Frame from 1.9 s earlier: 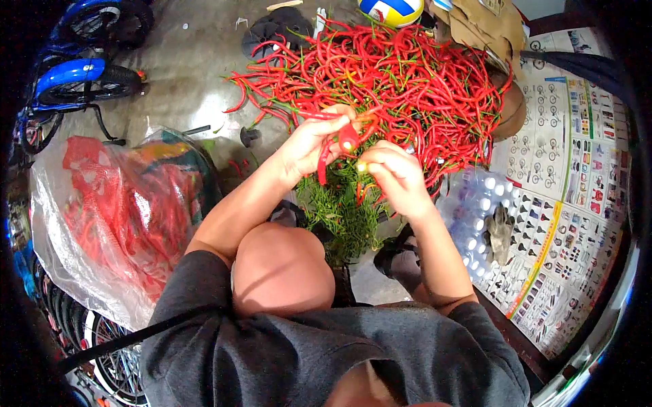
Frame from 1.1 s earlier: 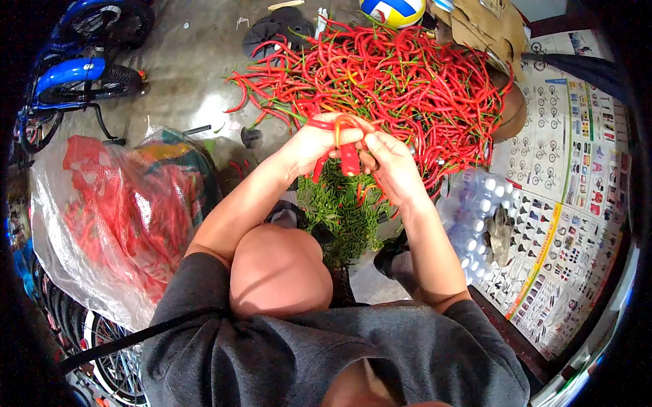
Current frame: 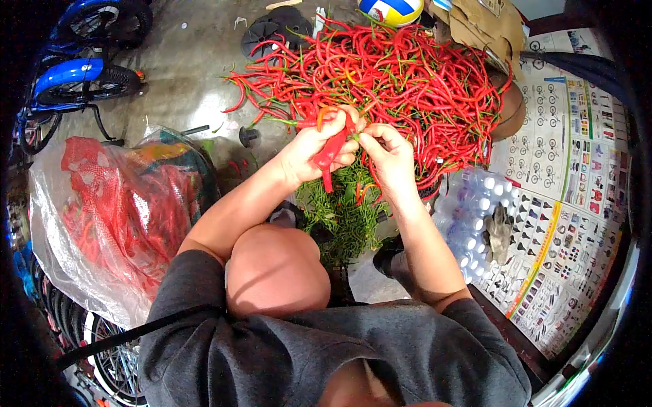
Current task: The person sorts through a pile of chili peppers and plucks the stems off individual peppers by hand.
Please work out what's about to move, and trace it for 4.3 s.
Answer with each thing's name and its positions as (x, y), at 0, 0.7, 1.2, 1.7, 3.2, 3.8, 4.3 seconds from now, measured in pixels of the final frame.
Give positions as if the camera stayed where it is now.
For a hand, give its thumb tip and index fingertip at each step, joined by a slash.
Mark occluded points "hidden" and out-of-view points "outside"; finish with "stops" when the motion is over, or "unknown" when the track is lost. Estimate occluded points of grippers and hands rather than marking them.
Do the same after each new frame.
bunch of red chili peppers: (330, 148) (329, 141) (331, 149) (337, 142) (323, 147) (312, 133) (318, 132)
curved orange-red chili pepper: (328, 112) (325, 107) (334, 109) hidden (344, 124) hidden hidden
long red chili pepper: hidden hidden hidden hidden (380, 101) (317, 96) (325, 96)
left hand: (339, 108)/(354, 120) (340, 105)/(350, 117) (352, 112)/(360, 129) (338, 153)/(337, 146) (344, 127)/(351, 123) (318, 107)/(324, 108) (333, 112)/(332, 110)
right hand: (360, 138)/(362, 135) (375, 132)/(375, 128) (391, 140)/(378, 139) (350, 156)/(355, 150) (376, 127)/(383, 123) (380, 130)/(373, 130) (361, 140)/(357, 143)

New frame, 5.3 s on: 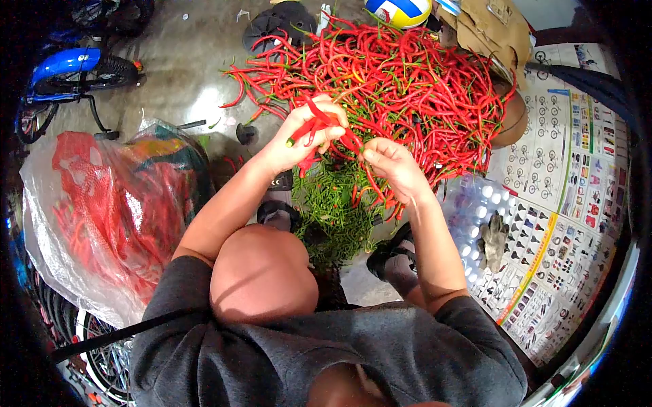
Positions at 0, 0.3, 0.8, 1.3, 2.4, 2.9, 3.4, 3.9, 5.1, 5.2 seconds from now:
bunch of red chili peppers: (321, 127) (317, 128) (317, 126) (303, 123) (346, 144) (347, 137) (350, 138) (350, 144) (345, 161) (342, 151)
long red chili pepper: hidden hidden hidden (367, 123) (368, 109) (362, 108) (372, 122) (375, 127) hidden hidden
left hand: (343, 132)/(341, 127) (332, 116)/(333, 115) (333, 117)/(332, 115) (297, 99)/(303, 103) (369, 143)/(373, 131) (354, 149)/(358, 139) (346, 149)/(347, 137) (341, 148)/(348, 136) (343, 171)/(344, 167) (340, 170)/(341, 166)
right hand: (365, 151)/(362, 158) (387, 138)/(382, 137) (368, 150)/(367, 152) (390, 139)/(390, 129) (381, 131)/(375, 118) (388, 123)/(382, 124) (384, 142)/(383, 135) (383, 144)/(381, 142) (374, 118)/(377, 122) (377, 121)/(380, 131)

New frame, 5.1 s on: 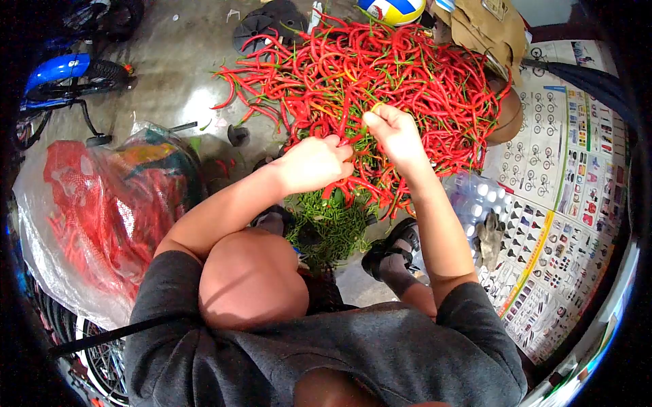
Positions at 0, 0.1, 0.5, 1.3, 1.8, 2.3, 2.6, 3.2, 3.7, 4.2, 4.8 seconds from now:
bunch of red chili peppers: (336, 163) (333, 153) (304, 126) (329, 160) (294, 119) (314, 138) (316, 135) (295, 124) (319, 142) (318, 130) (320, 126)
long red chili pepper: hidden hidden (400, 115) (352, 154) hidden hidden hidden hidden hidden hidden hidden
left hand: (334, 173)/(335, 169) (331, 171)/(332, 168) (325, 135)/(326, 123) (330, 160)/(334, 150) (311, 114)/(305, 110) (328, 127)/(332, 127) (331, 132)/(332, 127) (310, 118)/(312, 113) (334, 142)/(340, 139) (335, 135)/(336, 127) (340, 131)/(335, 119)
right hand: (365, 119)/(369, 122) (368, 122)/(371, 131) (434, 120)/(427, 126) (354, 173)/(354, 182) (351, 120)/(353, 114) (346, 162)/(348, 152) (344, 168)/(337, 170) (364, 121)/(364, 114) (338, 164)/(339, 158) (343, 147)/(341, 148) (346, 138)/(350, 134)

